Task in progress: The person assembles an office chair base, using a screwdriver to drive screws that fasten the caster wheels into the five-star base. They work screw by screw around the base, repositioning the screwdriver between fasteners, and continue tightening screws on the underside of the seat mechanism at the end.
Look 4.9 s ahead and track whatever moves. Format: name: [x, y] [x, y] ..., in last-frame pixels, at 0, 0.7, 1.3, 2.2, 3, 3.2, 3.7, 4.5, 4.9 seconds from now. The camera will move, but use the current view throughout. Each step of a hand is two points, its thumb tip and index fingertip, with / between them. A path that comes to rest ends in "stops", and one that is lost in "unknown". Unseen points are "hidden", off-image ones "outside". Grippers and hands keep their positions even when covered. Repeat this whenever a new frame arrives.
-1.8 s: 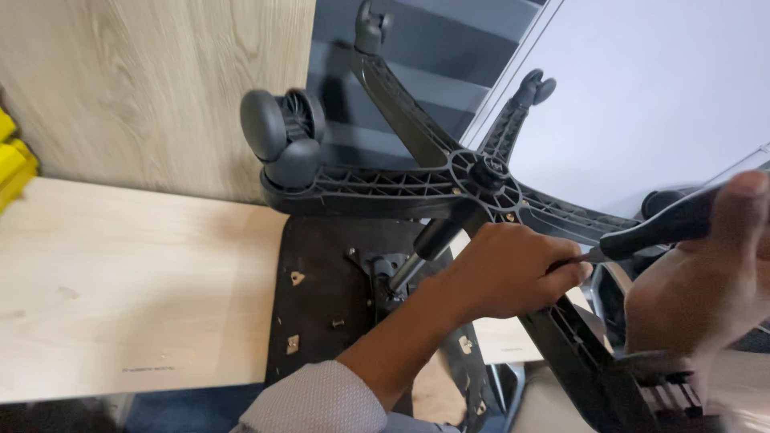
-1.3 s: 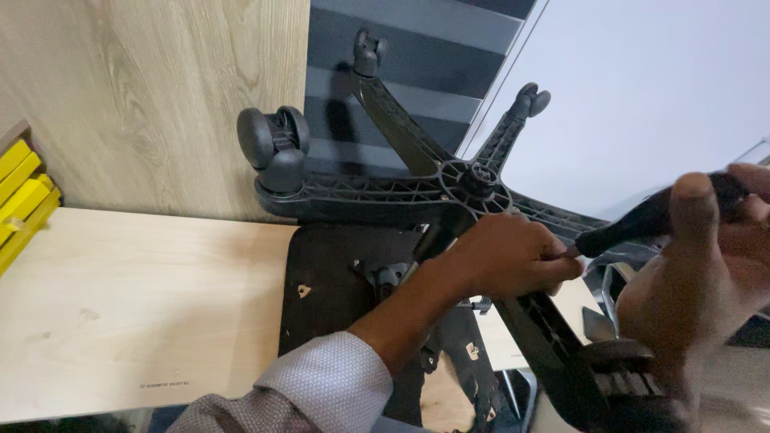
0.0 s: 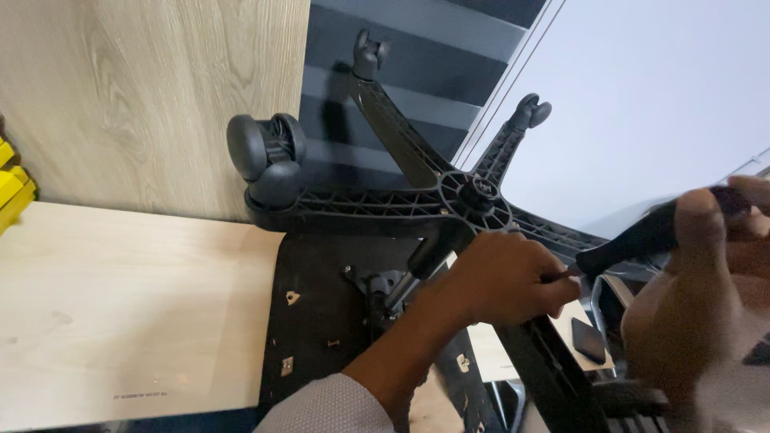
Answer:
black-handled screwdriver: [638, 239] [632, 235] [622, 234] [625, 236] [628, 238] [644, 252] [638, 249] [638, 260] [660, 276]
left hand: [580, 288]/[551, 313] [573, 281]/[549, 302] [572, 283]/[535, 302] [569, 282]/[539, 300] [572, 286]/[542, 303] [572, 289]/[541, 306] [569, 294]/[562, 297] [585, 297]/[554, 299] [594, 314]/[549, 316]
right hand: [685, 217]/[689, 210] [719, 224]/[678, 227] [678, 233]/[684, 215] [689, 231]/[685, 209] [692, 230]/[704, 206] [691, 233]/[689, 243] [701, 271]/[702, 240] [708, 247]/[686, 249] [722, 257]/[696, 268]

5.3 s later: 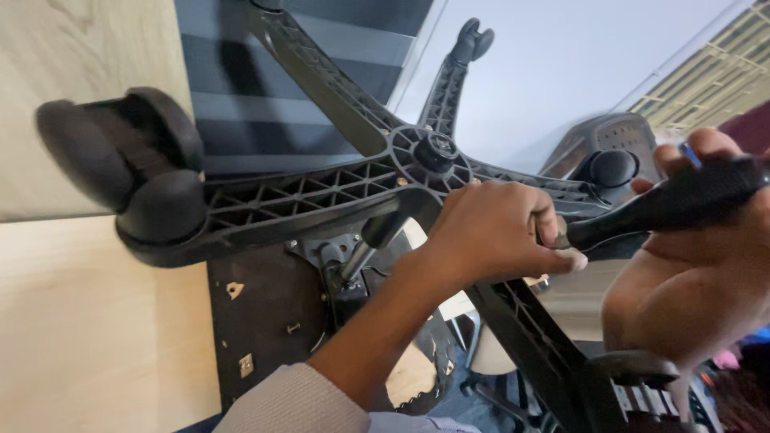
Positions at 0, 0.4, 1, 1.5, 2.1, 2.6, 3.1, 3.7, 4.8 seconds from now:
black-handled screwdriver: [644, 214] [640, 200] [637, 192] [640, 193] [641, 194] [641, 193] [636, 206] [643, 210] [651, 194]
left hand: [578, 271]/[536, 246] [565, 256]/[535, 250] [564, 253]/[539, 246] [573, 253]/[541, 245] [577, 250]/[539, 248] [574, 246]/[548, 245] [567, 252]/[544, 247] [578, 256]/[541, 249] [577, 250]/[547, 247]
right hand: [758, 214]/[719, 180] [662, 179]/[703, 149] [736, 174]/[712, 153] [732, 186]/[713, 154] [738, 179]/[707, 189] [743, 184]/[708, 185] [732, 189]/[698, 197] [751, 193]/[696, 204] [739, 179]/[720, 171]

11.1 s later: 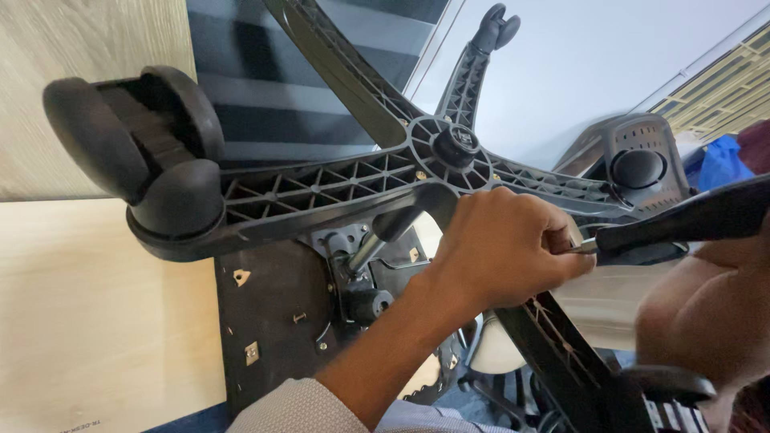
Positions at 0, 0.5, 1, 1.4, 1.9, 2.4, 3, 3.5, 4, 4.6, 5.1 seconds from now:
black-handled screwdriver: [668, 227] [664, 224] [678, 214] [746, 221] [707, 218] [759, 235] [763, 268] [769, 255] outside [750, 262] [698, 217]
black five-star chair base with casters: [449, 154] [446, 152] [456, 154] [473, 151] [472, 160] [494, 168] [487, 169] [483, 167] [491, 179] [482, 170] [471, 155]
left hand: [589, 264]/[555, 263] [584, 259]/[562, 255] [591, 262]/[560, 255] [610, 267]/[567, 255] [605, 258]/[562, 251] [573, 269]/[563, 258] [562, 258]/[558, 248] [580, 252]/[571, 241] [617, 285]/[602, 268] [594, 298]/[573, 278] [582, 284]/[568, 264]
right hand: [761, 240]/[736, 213] [764, 220]/[734, 197] outside outside outside outside outside outside outside outside outside/[765, 178]

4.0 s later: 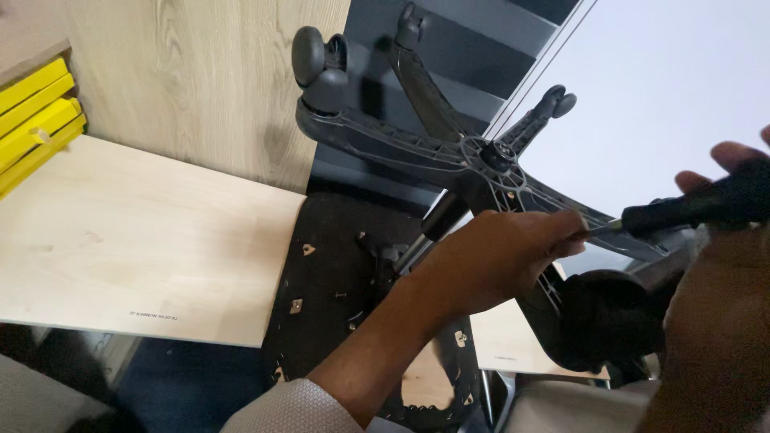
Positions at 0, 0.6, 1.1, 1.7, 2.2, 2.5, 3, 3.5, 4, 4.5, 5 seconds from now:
black-handled screwdriver: [668, 214] [636, 206] [635, 206] [631, 221] [626, 216] [632, 220] [649, 232] [655, 251] [660, 252] [655, 241] [659, 249]
left hand: [574, 253]/[569, 245] [554, 257]/[548, 255] [555, 262]/[553, 256] [564, 273]/[565, 266] [561, 275]/[560, 269] [563, 278]/[563, 270] [559, 289]/[562, 280] [592, 296]/[567, 296] [583, 288]/[552, 294] [567, 282]/[555, 286] [572, 281]/[556, 290]
right hand: [736, 202]/[729, 167] [719, 197]/[700, 168] [707, 196]/[687, 185] [706, 227]/[699, 205] [707, 204]/[675, 175] [712, 214]/[693, 184] [714, 231]/[707, 199] [729, 254]/[719, 223] [761, 255]/[732, 229] [747, 249]/[717, 225] [760, 264]/[721, 235]

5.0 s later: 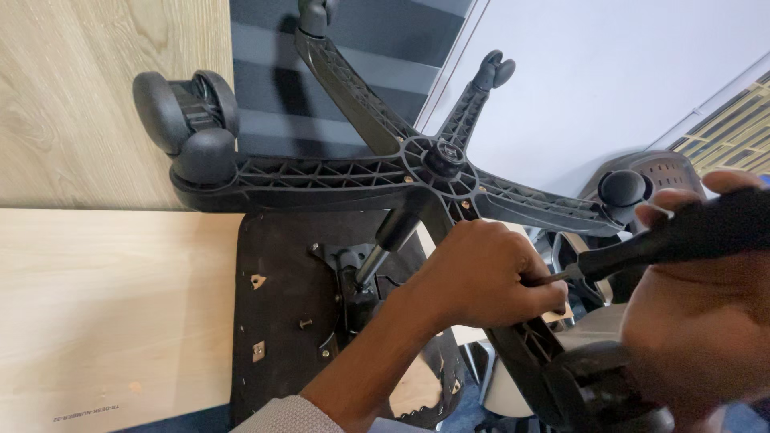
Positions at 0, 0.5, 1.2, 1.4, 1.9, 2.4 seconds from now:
black-handled screwdriver: [650, 249] [655, 249] [634, 216] [623, 218] [473, 316] [447, 315]
black five-star chair base with casters: [439, 166] [437, 164] [428, 182] [410, 179] [442, 164] [425, 190]
left hand: [559, 293]/[541, 296] [564, 294]/[542, 298] [575, 279]/[585, 257] [578, 252]/[587, 221] [416, 353]/[413, 319] [444, 388]/[378, 298]
right hand: [767, 266]/[716, 228] [732, 247]/[720, 211] [671, 169]/[664, 143] [600, 215]/[603, 182] [494, 307]/[505, 283] [463, 303]/[470, 308]

